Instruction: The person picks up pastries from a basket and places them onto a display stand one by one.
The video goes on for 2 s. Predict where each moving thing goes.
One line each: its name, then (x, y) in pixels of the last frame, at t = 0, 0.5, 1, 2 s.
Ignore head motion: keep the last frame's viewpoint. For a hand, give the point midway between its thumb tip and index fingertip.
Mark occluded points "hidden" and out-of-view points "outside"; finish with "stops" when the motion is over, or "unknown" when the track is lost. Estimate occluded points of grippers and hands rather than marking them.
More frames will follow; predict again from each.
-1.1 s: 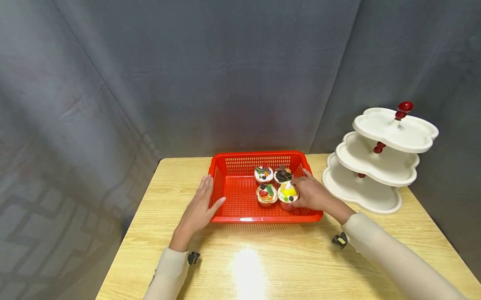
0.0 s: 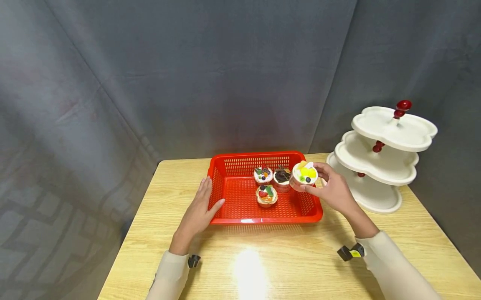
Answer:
small cake with yellow fruit topping: (304, 176) (323, 161) (341, 145) (374, 116)
right hand: (312, 177) (331, 163) (349, 144) (384, 113)

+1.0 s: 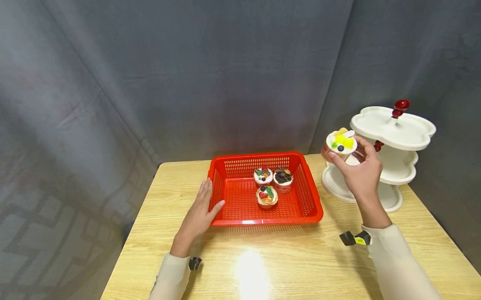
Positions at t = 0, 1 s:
small cake with yellow fruit topping: (340, 145) (373, 116)
right hand: (349, 144) (382, 112)

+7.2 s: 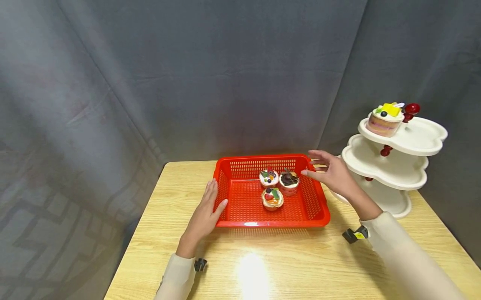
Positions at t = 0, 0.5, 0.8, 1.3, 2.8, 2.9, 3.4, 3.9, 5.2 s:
small cake with dark chocolate topping: (289, 182) (289, 182) (289, 182) (289, 182) (286, 183) (286, 183) (286, 183) (287, 179) (296, 169)
right hand: (309, 163) (301, 168) (296, 171) (294, 175) (292, 189) (291, 190) (291, 188) (291, 182) (300, 171)

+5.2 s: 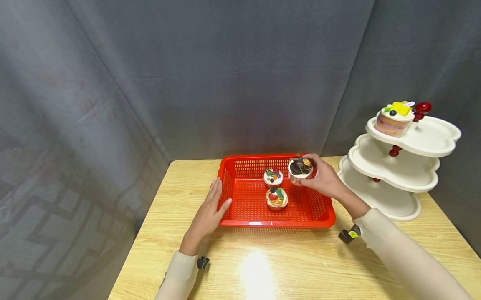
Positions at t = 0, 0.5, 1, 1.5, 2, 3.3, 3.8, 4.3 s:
small cake with dark chocolate topping: (301, 169) (311, 165) (322, 163) (339, 163) (363, 159) (438, 134) (443, 128) (445, 124)
right hand: (305, 171) (315, 164) (328, 164) (345, 164) (371, 160) (444, 133) (450, 128) (454, 125)

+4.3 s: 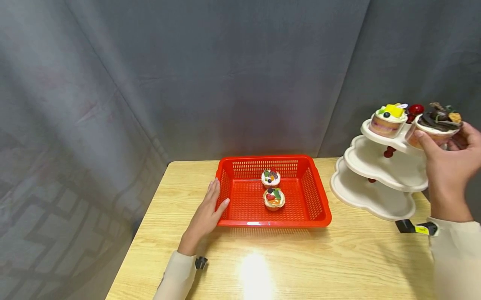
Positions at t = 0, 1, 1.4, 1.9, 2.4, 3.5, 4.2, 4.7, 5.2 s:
small cake with dark chocolate topping: (436, 126) (427, 126) (426, 127) stops
right hand: (444, 126) (438, 126) (436, 127) (435, 126) (443, 134) (363, 168) (306, 188) (289, 193) (283, 195)

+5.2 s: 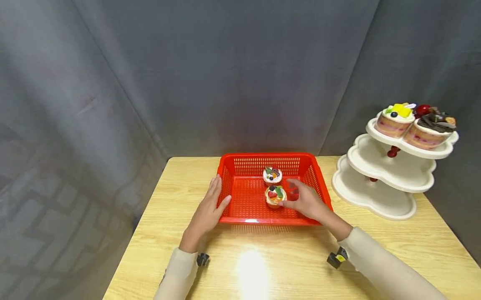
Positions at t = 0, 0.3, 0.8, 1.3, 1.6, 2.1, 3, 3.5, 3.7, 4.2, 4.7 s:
small cake with strawberry, orange and green leaf topping: (275, 197) (275, 197) (275, 197) (275, 196) (275, 196) (275, 198) (275, 194) (283, 186) (286, 183) (293, 180) (311, 173)
right hand: (286, 194) (284, 194) (280, 194) (278, 196) (279, 199) (279, 201) (280, 196) (287, 189) (289, 185) (298, 180) (315, 174)

